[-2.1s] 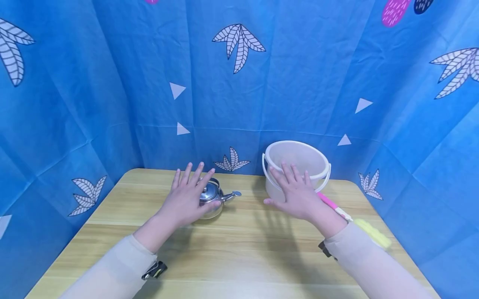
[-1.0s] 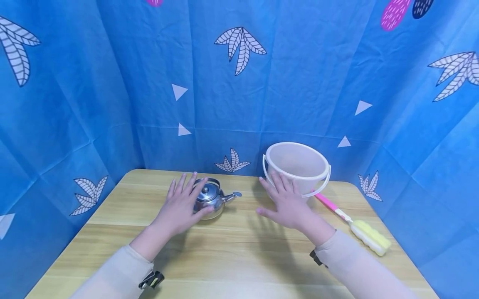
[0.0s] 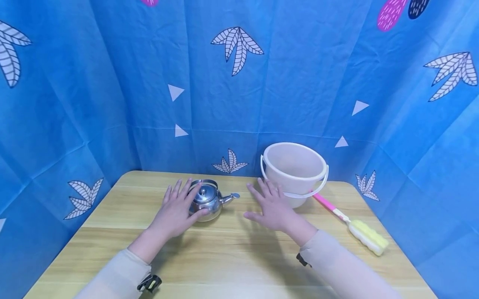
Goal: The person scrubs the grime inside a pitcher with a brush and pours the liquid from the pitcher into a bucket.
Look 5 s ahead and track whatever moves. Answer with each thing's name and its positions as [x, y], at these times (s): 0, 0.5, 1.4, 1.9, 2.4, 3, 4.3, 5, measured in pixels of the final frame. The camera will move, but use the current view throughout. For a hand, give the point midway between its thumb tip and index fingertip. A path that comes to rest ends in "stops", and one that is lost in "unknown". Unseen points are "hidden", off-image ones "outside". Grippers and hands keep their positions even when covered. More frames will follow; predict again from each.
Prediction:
right hand: [242, 199] [237, 201] [230, 200] [226, 200] [222, 199] [217, 197] [208, 195] [205, 194]

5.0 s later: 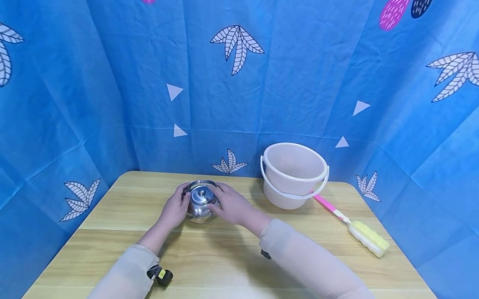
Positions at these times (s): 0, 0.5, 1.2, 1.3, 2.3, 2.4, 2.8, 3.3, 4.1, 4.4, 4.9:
right hand: [204, 196] [202, 193] [198, 193] [197, 194] [190, 193] [190, 194] [192, 196] [195, 196] stops

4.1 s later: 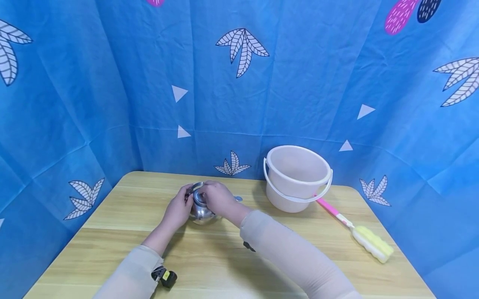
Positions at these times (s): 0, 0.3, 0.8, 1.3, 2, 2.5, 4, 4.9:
round steel teapot lid: [204, 197] [204, 195] [204, 196] [204, 197] [207, 203] [214, 208] [235, 225] [253, 231]
right hand: [198, 196] [198, 195] [199, 194] [199, 197] [204, 201] [209, 207] [230, 226] [249, 232]

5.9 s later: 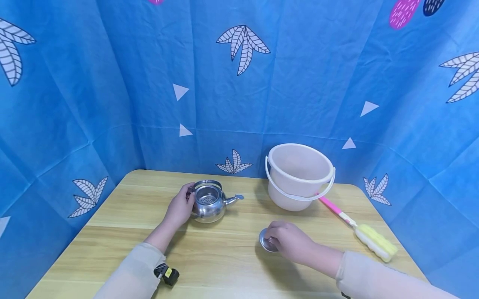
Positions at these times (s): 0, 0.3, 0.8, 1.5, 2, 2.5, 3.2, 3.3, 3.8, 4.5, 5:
round steel teapot lid: [270, 240] [274, 244] [280, 249] [289, 253] [291, 254] stops
right hand: [265, 241] [270, 245] [278, 249] [285, 253] [288, 255] [288, 256] [287, 252] [287, 251] [286, 251] [281, 241] [277, 237]

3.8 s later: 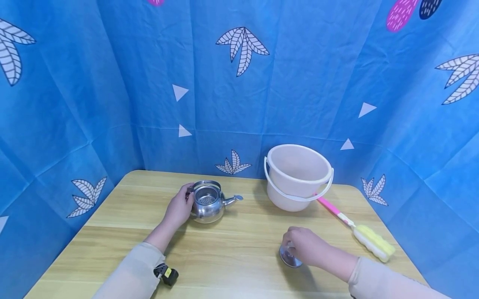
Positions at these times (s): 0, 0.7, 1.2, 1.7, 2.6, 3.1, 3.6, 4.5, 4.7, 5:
right hand: [284, 251] [279, 241] [276, 237] [272, 232] [260, 220] [248, 210] [239, 204] [225, 197] [221, 197] [216, 197]

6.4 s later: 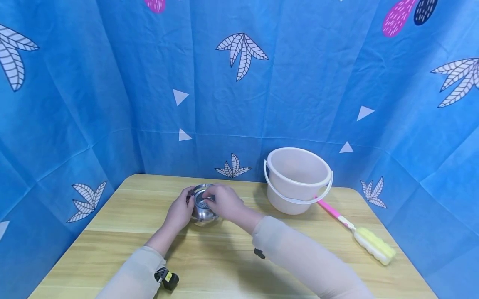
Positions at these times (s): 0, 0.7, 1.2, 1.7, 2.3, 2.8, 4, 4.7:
right hand: [200, 201] [198, 204] [196, 208] [194, 209] [195, 210] [195, 210] [197, 208] [196, 207]

